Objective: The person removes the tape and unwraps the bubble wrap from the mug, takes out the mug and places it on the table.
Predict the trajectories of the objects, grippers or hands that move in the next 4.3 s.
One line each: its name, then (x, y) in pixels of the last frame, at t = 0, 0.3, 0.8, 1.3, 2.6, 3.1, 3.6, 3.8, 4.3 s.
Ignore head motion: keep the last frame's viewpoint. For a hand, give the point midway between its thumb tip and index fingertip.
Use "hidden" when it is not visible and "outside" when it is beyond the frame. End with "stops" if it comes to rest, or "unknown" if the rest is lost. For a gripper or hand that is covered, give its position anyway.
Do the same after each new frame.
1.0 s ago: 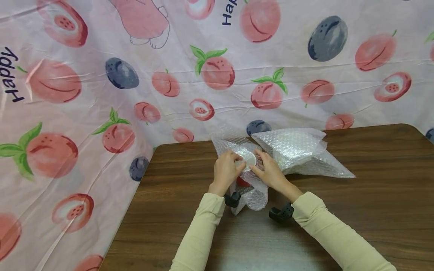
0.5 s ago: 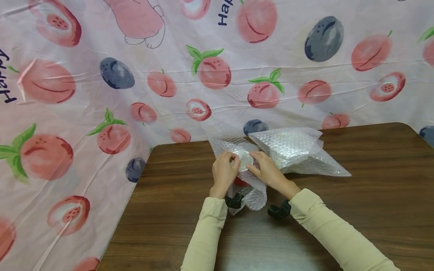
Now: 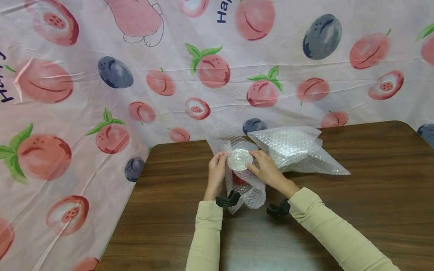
clear bubble wrap sheet: (237, 178) (236, 176) (229, 176) stops
left hand: (220, 154) (208, 157) (189, 166) (179, 176) (167, 175) (195, 159) (222, 154) (225, 156) (225, 156)

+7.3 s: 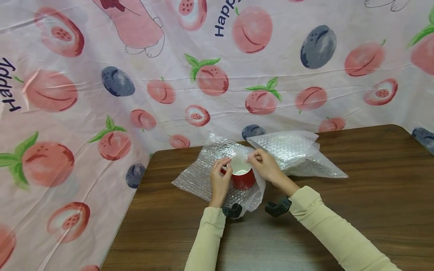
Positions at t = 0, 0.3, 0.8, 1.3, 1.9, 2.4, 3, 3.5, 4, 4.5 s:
clear bubble wrap sheet: (231, 182) (233, 183) (238, 183) (240, 185) (242, 188) stops
right hand: (242, 158) (245, 157) (259, 157) (272, 160) (278, 164) (279, 166) (278, 167) (277, 167) (279, 164) (279, 159)

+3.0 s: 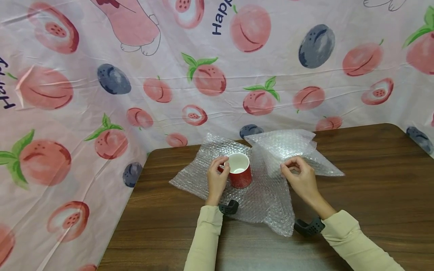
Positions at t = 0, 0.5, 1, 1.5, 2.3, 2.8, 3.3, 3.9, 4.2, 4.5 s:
left hand: (220, 161) (220, 161) (220, 161) (221, 161) (221, 160) (220, 159) (211, 161) (204, 168) (202, 171) (200, 174)
right hand: (275, 166) (274, 166) (276, 163) (277, 158) (281, 158) (276, 159) (277, 161) (282, 160) stops

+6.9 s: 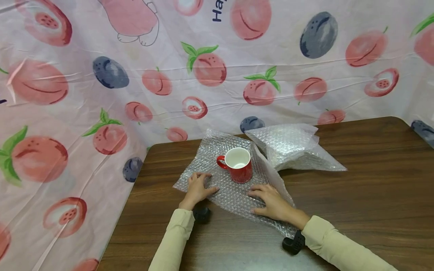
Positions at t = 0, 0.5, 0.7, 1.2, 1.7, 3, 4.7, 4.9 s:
red mug with white interior: (239, 165) (239, 165) (239, 165) (239, 165) (238, 164) (222, 166) (163, 195) (162, 196)
left hand: (207, 181) (205, 175) (208, 170) (212, 157) (216, 157) (198, 165) (137, 202) (137, 204)

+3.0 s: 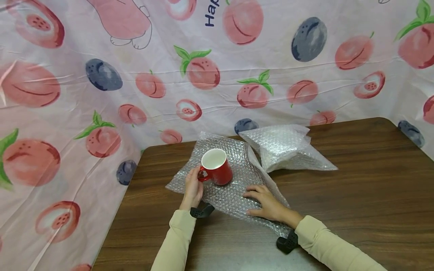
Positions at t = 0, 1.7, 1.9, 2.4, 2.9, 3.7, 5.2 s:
red mug with white interior: (216, 167) (157, 198) stops
left hand: (192, 167) (131, 205) (131, 207) (134, 204) (126, 202) (226, 141) (256, 146)

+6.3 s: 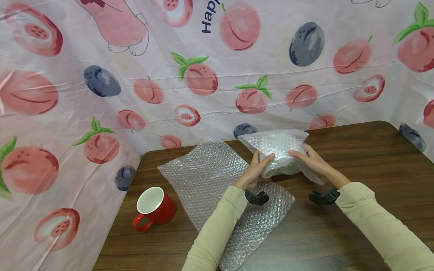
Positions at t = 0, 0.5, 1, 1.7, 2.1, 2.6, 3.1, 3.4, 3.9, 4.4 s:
bubble-wrapped white bundle: (280, 153) (280, 151) (272, 143) (236, 159) (231, 170) (234, 169) (241, 165) stops
left hand: (258, 151) (261, 151) (253, 146) (215, 161) (214, 172) (212, 172) (222, 166) (221, 166) (218, 166) (213, 166)
right hand: (289, 146) (290, 145) (278, 138) (247, 154) (239, 165) (241, 164) (250, 161) (258, 151) (237, 171) (238, 172)

